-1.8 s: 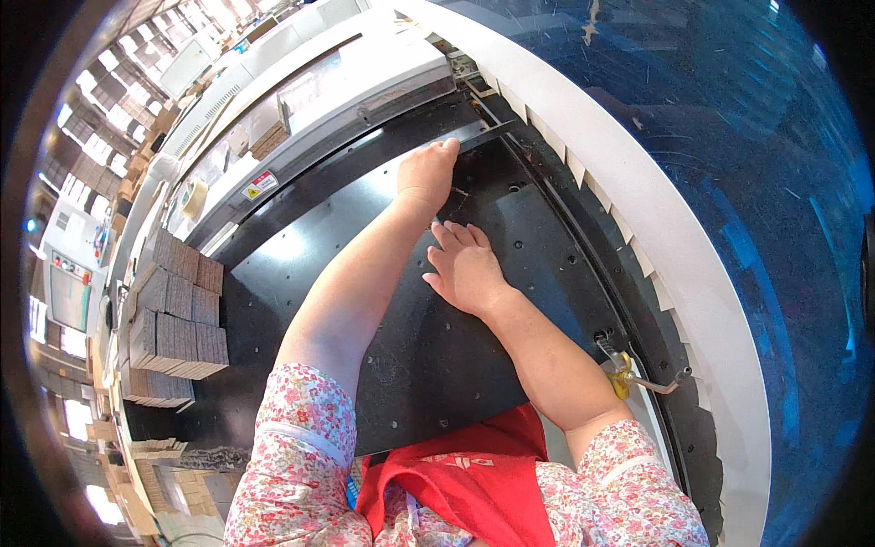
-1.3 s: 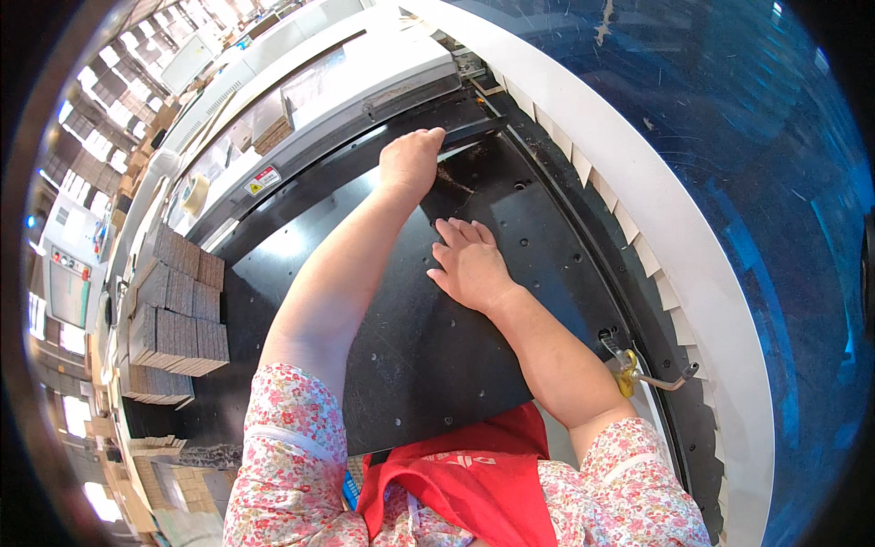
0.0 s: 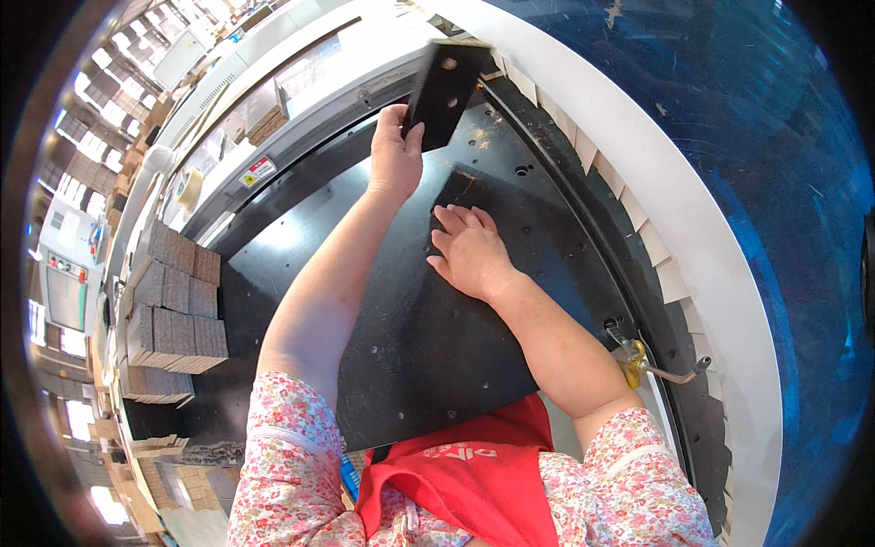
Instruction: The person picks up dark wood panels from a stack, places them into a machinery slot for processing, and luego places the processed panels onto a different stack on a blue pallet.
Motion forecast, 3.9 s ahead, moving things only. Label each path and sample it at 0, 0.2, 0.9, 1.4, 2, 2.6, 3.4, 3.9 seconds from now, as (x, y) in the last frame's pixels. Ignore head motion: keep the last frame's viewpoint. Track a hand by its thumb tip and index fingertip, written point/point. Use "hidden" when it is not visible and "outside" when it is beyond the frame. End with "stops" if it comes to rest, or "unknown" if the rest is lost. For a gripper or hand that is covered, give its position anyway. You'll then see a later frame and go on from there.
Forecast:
dark wood panel with drilled holes: (443, 93) (423, 86) (426, 125) (413, 203) (304, 246) (318, 253) stops
yellow air blow gun with coiled hose: (634, 361) (634, 361) (634, 361) (634, 361) (653, 345) (499, 430) (665, 304) (616, 316)
left hand: (418, 126)/(408, 112) (438, 125)/(424, 117) (423, 165)/(410, 150) (386, 202)/(389, 183) (288, 265)/(295, 260) (303, 269)/(289, 256) stops
right hand: (432, 258)/(437, 234) (434, 257)/(439, 235) (436, 255)/(441, 235) (445, 337)/(445, 315) (624, 345)/(648, 329) (520, 420)/(525, 401) (651, 300)/(637, 300) (606, 323)/(608, 303)

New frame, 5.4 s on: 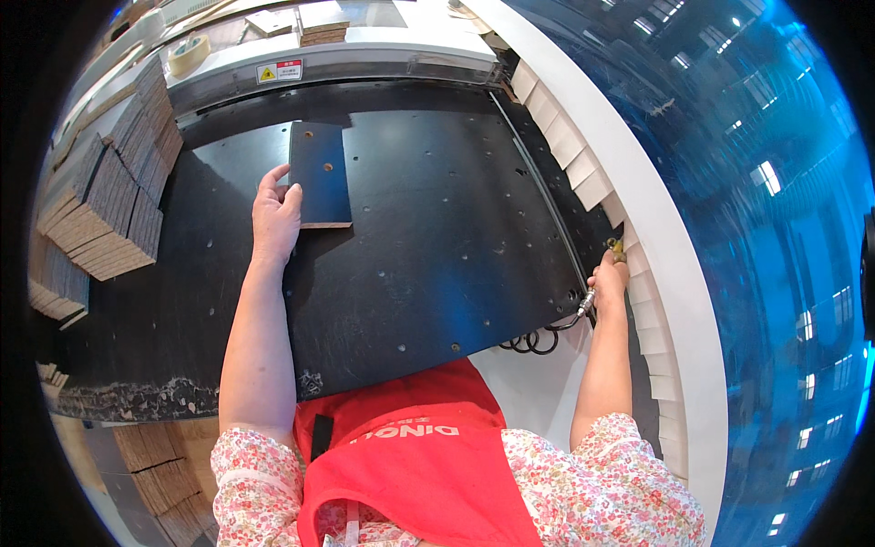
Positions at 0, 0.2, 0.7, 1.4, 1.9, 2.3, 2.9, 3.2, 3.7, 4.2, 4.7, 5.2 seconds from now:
dark wood panel with drilled holes: (319, 174) (319, 176) (318, 176) (317, 176) (317, 172) (308, 163) (308, 164) (305, 166) (302, 166) (303, 167) (302, 163) (297, 162)
yellow air blow gun with coiled hose: (614, 256) (627, 273) (599, 294) (593, 281) (587, 278) (566, 250) (572, 252) (612, 277) (604, 301) (571, 280) (606, 252) (598, 316)
left hand: (296, 184)/(289, 165) (294, 185)/(287, 166) (293, 186)/(285, 166) (292, 186)/(284, 166) (290, 184)/(285, 164) (282, 181)/(275, 162) (282, 182)/(276, 162) (280, 183)/(274, 163) (274, 182)/(269, 162) (275, 182)/(270, 161) (274, 180)/(268, 162) (267, 179)/(262, 165)
right hand: (608, 247)/(597, 265) (624, 263)/(612, 276) (609, 260)/(601, 275) (611, 250)/(594, 269) (600, 244)/(586, 263) (572, 215)/(564, 226) (583, 219)/(575, 231) (621, 259)/(611, 271) (614, 275)/(604, 283) (566, 265)/(550, 275) (591, 255)/(580, 258) (560, 346)/(576, 333)

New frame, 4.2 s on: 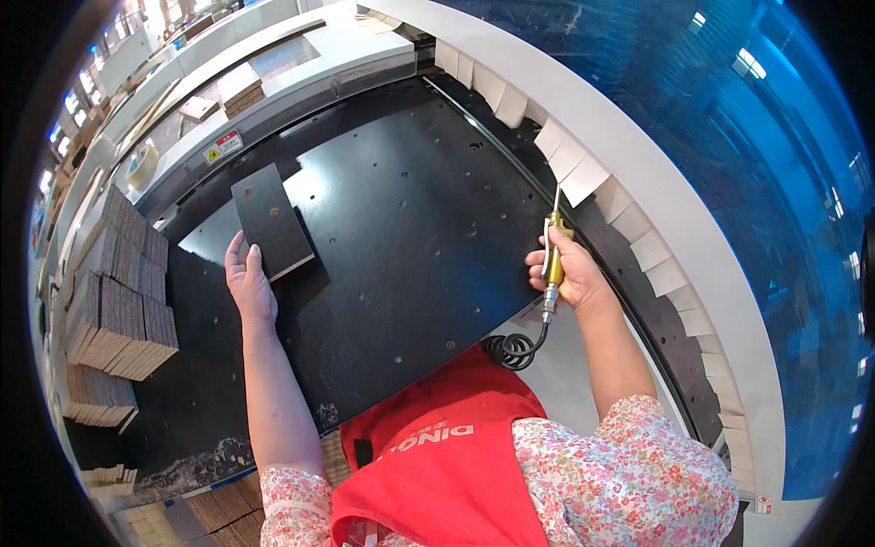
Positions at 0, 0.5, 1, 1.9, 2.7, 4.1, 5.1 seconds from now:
dark wood panel with drilled holes: (272, 223) (269, 220) (265, 221) outside outside hidden hidden
yellow air blow gun with coiled hose: (555, 239) (581, 198) (596, 268) stops
plain dark wood panel: (83, 315) (83, 315) (83, 315) (83, 315) (83, 315) (81, 325) (58, 324)
left hand: (253, 246)/(243, 229) (250, 245)/(242, 230) (244, 246)/(237, 236) outside outside (87, 326)/(85, 341) (70, 362)/(72, 358)
right hand: (553, 224)/(541, 239) (574, 205)/(565, 211) (573, 308)/(587, 290) (360, 329)/(360, 330) (360, 305)/(356, 294) (325, 320)/(322, 315) (323, 321)/(319, 312)

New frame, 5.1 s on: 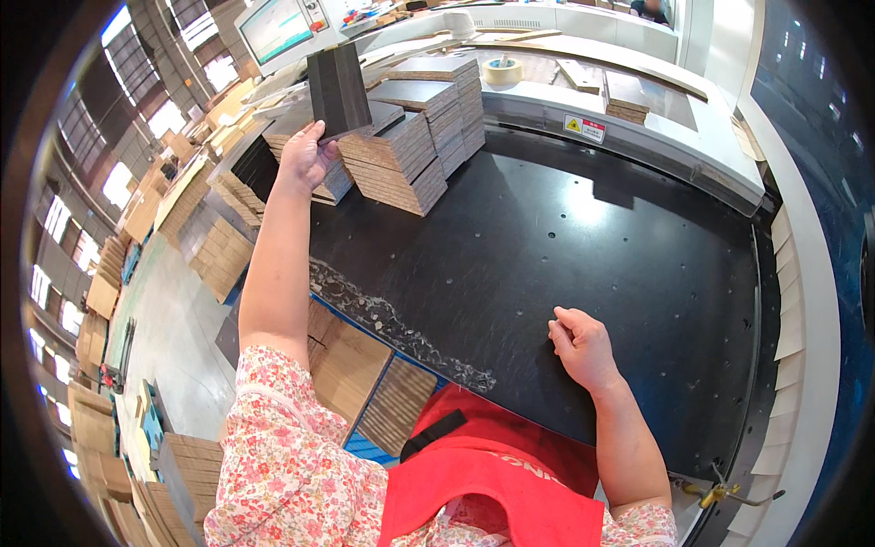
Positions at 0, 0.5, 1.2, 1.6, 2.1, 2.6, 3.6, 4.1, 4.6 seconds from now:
plain dark wood panel: (338, 90) (465, 113) (585, 216) (628, 300) (626, 316) (588, 338) (565, 370) stops
left hand: (321, 121)/(326, 120) (392, 135)/(401, 128) (517, 203)/(524, 201) (552, 302)/(562, 291) (546, 342)/(560, 339) (520, 350)/(529, 342) (501, 397)/(513, 391) (502, 396)/(514, 389) (510, 391)/(512, 382)
right hand: (552, 326)/(554, 317) (552, 324)/(553, 316) (571, 311)/(575, 301) (595, 309)/(590, 297) (592, 332)/(591, 317) (562, 372)/(563, 356) (614, 432)/(620, 426) (612, 430)/(619, 424) (557, 408)/(558, 404)

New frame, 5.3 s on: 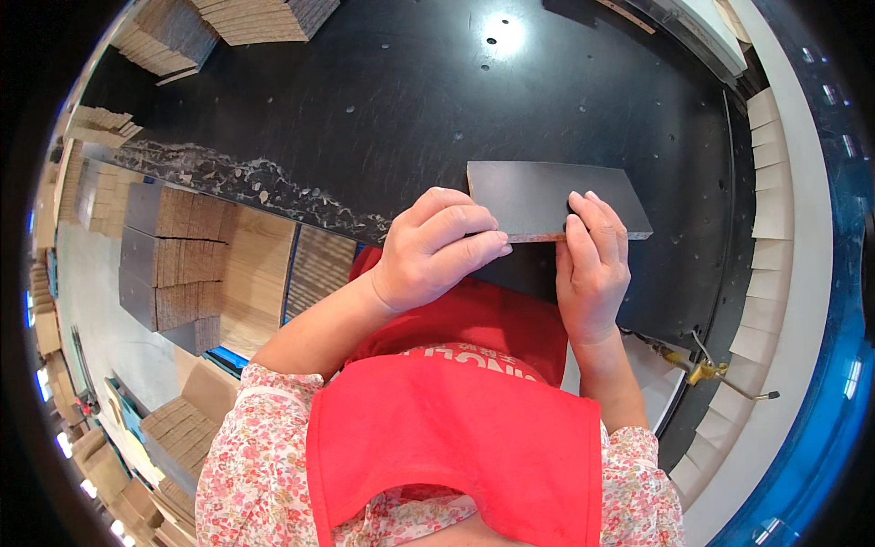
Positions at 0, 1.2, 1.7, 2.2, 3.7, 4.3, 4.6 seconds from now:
plain dark wood panel: (555, 200) (665, 218) (663, 119) (638, 122) (700, 84) (709, 87) (709, 87)
dark wood panel with drilled holes: hidden hidden (613, 4) (613, 4) (554, 17) (553, 26) (545, 30)
left hand: (495, 249)/(498, 239) (471, 216)/(481, 208) (473, 207)/(481, 198) (550, 39)/(548, 19) (470, 48)/(479, 28) (489, 52)/(486, 33) (497, 48)/(481, 1)
right hand: (567, 228)/(570, 217) (699, 244)/(692, 244) (688, 171)/(697, 165) (640, 146)/(650, 129) (692, 85)/(693, 91) (683, 97)/(689, 101) (628, 155)/(640, 140)

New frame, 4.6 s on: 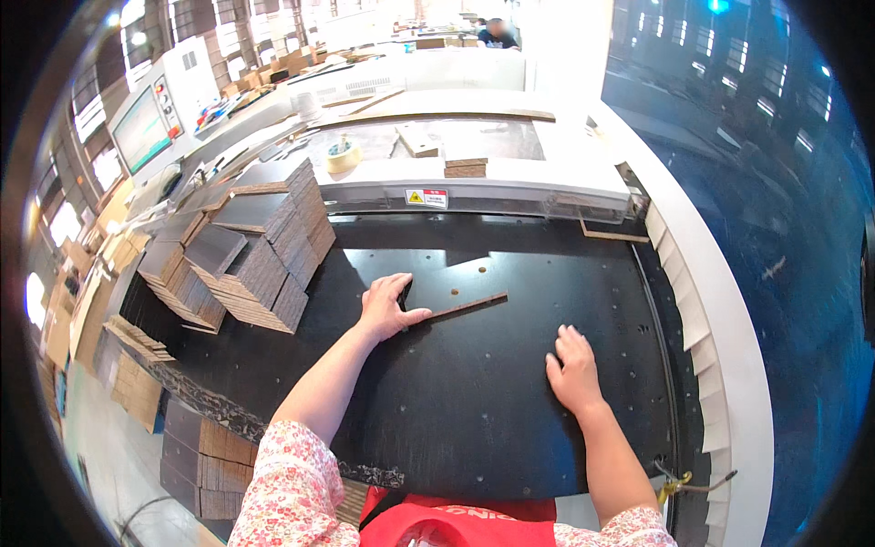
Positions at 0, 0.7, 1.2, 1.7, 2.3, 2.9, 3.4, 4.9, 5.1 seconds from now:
dark wood panel with drilled holes: (454, 289) (622, 283) (632, 282) (614, 269) (628, 254) (644, 288) (636, 368) (202, 533) (215, 522)
left hand: (427, 313)/(407, 274) (605, 299)/(594, 271) (611, 284)/(617, 277) (595, 274)/(588, 268) (609, 289)/(607, 276) (616, 311)/(614, 299) (608, 343)/(624, 340) outside (218, 540)/(222, 539)
right hand: (551, 357)/(558, 338) (548, 390)/(550, 378) (544, 387)/(544, 379) (546, 386)/(544, 378) (546, 388)/(543, 378) (543, 387)/(542, 378) (547, 387)/(546, 380) (571, 347)/(570, 330) (574, 345)/(574, 328)

